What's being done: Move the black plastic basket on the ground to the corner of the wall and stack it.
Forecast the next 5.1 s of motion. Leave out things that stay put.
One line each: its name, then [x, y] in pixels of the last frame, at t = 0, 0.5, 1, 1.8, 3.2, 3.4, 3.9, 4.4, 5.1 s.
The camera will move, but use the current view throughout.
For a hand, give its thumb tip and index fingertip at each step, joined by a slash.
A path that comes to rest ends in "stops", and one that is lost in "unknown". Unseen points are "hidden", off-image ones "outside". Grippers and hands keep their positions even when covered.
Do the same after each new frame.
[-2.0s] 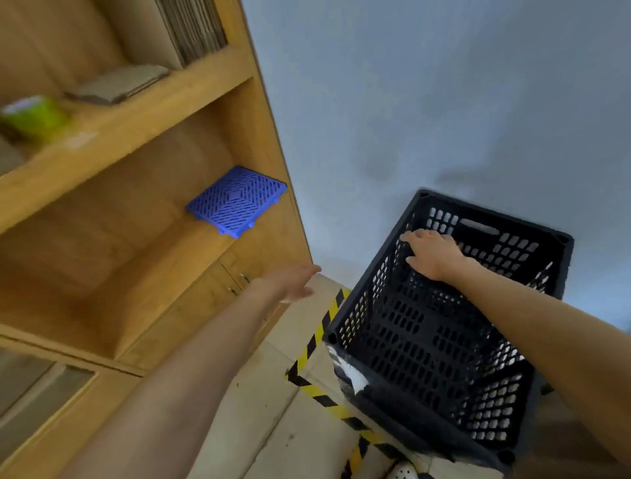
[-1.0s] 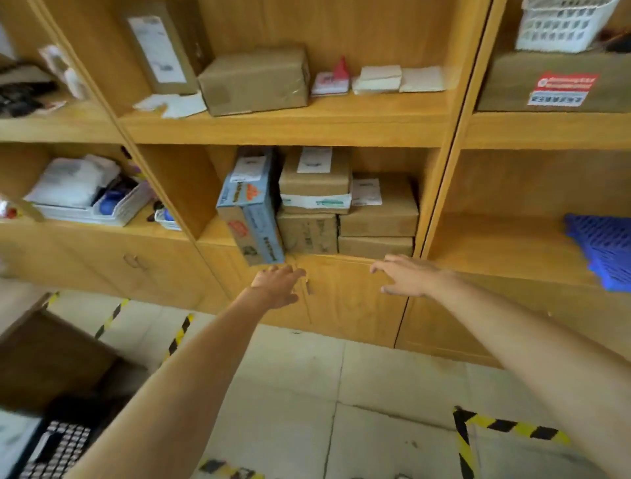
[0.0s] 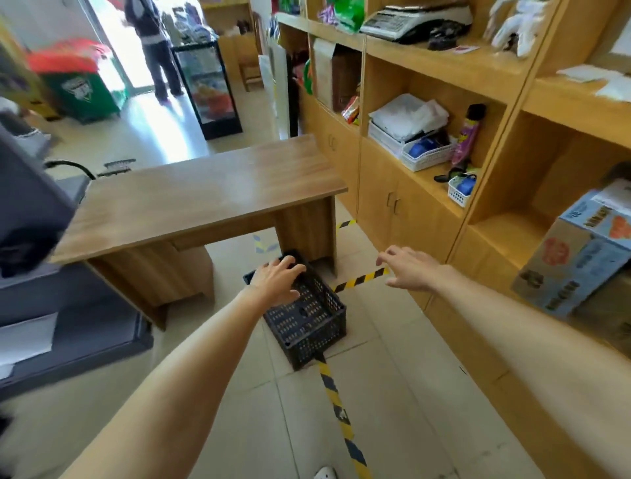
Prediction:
black plastic basket: [299, 314] [299, 314] [299, 314] [299, 314] [289, 287] [292, 295] [300, 307] [306, 314] [272, 335]
left hand: [300, 292]/[305, 264] [295, 256]/[298, 235] [315, 214]/[308, 203] [237, 215]/[227, 212] [272, 283]/[261, 288] [275, 296]/[264, 300] [279, 310]/[265, 321] [281, 317]/[274, 330] [257, 336]/[248, 355]
right hand: [383, 280]/[375, 262] [358, 242]/[353, 231] [364, 199]/[360, 195] [272, 186]/[265, 187] [298, 252]/[298, 254] [307, 265]/[307, 263] [310, 276]/[314, 267] [311, 279]/[313, 274] [256, 270]/[251, 267]

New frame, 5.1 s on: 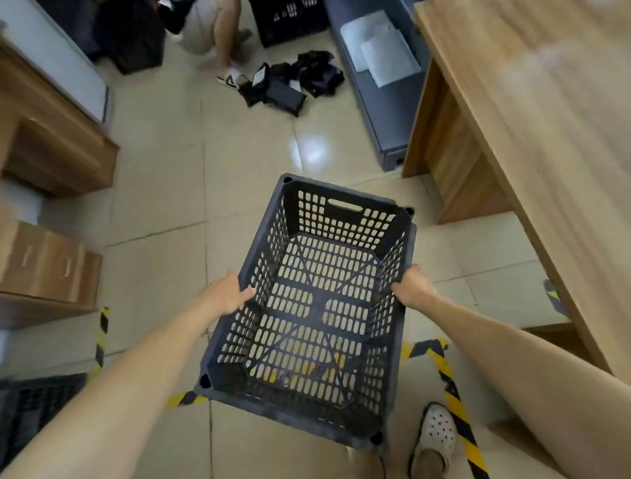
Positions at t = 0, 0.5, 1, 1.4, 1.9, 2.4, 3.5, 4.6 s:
black plastic basket: [315, 308] [249, 361] outside outside outside outside outside outside
left hand: [254, 289]/[240, 277] [80, 334]/[56, 328] outside outside outside unknown
right hand: [397, 284]/[411, 274] [342, 197]/[350, 177] [0, 234]/outside outside outside outside outside outside

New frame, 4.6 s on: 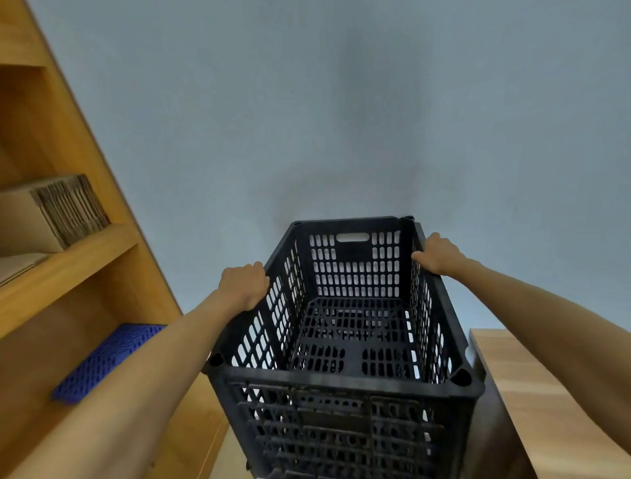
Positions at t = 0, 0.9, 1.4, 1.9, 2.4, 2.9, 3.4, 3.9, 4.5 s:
black plastic basket: [347, 341] [336, 348] [334, 349] [337, 349] [347, 346] [370, 339] [375, 344] [387, 345] [405, 340]
left hand: [267, 271]/[255, 272] [257, 278]/[247, 277] [257, 282]/[245, 282] [265, 300]/[247, 281] [421, 303]/[390, 307] [454, 318]/[415, 299] [452, 327]/[419, 304] [456, 338]/[421, 309] [459, 327]/[424, 320]
right hand: [415, 253]/[433, 244] [406, 260]/[428, 243] [413, 264]/[421, 257] [409, 272]/[409, 250] [396, 274]/[390, 273] [431, 293]/[404, 263] [443, 296]/[416, 271] [447, 306]/[425, 278] [444, 304]/[421, 285]

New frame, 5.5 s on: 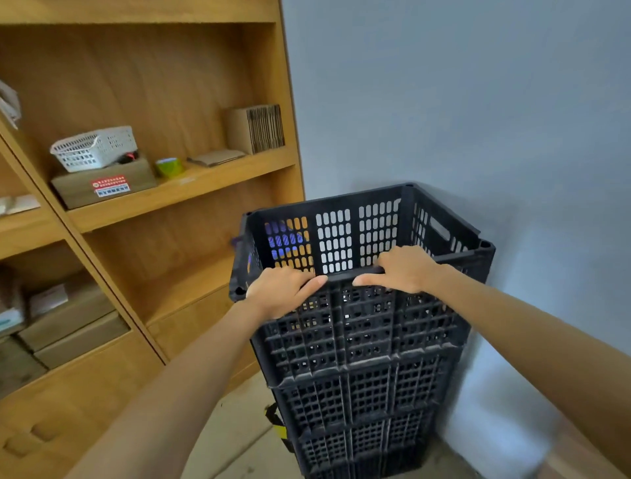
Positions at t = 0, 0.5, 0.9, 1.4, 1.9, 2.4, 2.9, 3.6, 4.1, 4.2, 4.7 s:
black plastic basket: [357, 281] [338, 284] [326, 285] [331, 285] [332, 291] [325, 307] [322, 321] [322, 279] [325, 279] [325, 282] [339, 281]
left hand: [325, 275]/[313, 284] [292, 286]/[318, 263] [310, 281]/[297, 301] [299, 282]/[298, 290] [291, 283]/[307, 287] [305, 292]/[277, 310] [303, 296]/[273, 308] [291, 236]/[278, 248] [298, 260]/[288, 258] [298, 261]/[290, 258] [320, 274]/[307, 267]
right hand: [355, 281]/[394, 278] [349, 284]/[391, 285] [348, 292]/[388, 291] [344, 291]/[391, 293] [344, 295]/[392, 295] [332, 316]/[391, 321] [328, 324]/[384, 350] [296, 264]/[326, 292] [309, 287]/[348, 276] [315, 289]/[349, 281] [344, 294]/[385, 293]

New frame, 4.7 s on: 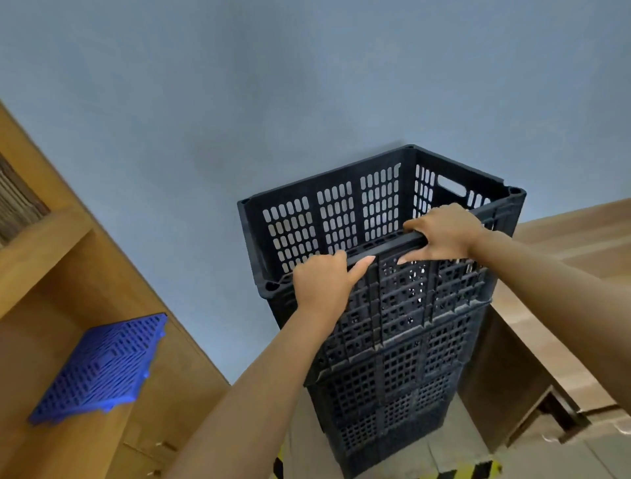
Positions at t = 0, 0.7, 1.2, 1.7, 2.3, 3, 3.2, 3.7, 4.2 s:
black plastic basket: [380, 255] [381, 248] [356, 239] [352, 230] [359, 231] [356, 235] [355, 238] [357, 246] [351, 239]
left hand: [371, 259]/[334, 273] [375, 248]/[340, 262] [323, 236]/[298, 243] [311, 228]/[286, 243] [319, 229]/[294, 242] [318, 236]/[291, 253] [317, 238]/[294, 259] [315, 247]/[296, 263] [306, 231]/[293, 237]
right hand: [396, 260]/[407, 236] [400, 249]/[410, 224] [354, 244]/[371, 220] [345, 240]/[362, 220] [352, 240]/[369, 220] [350, 245]/[362, 219] [351, 243]/[365, 226] [359, 241]/[379, 241] [359, 230]/[363, 217]

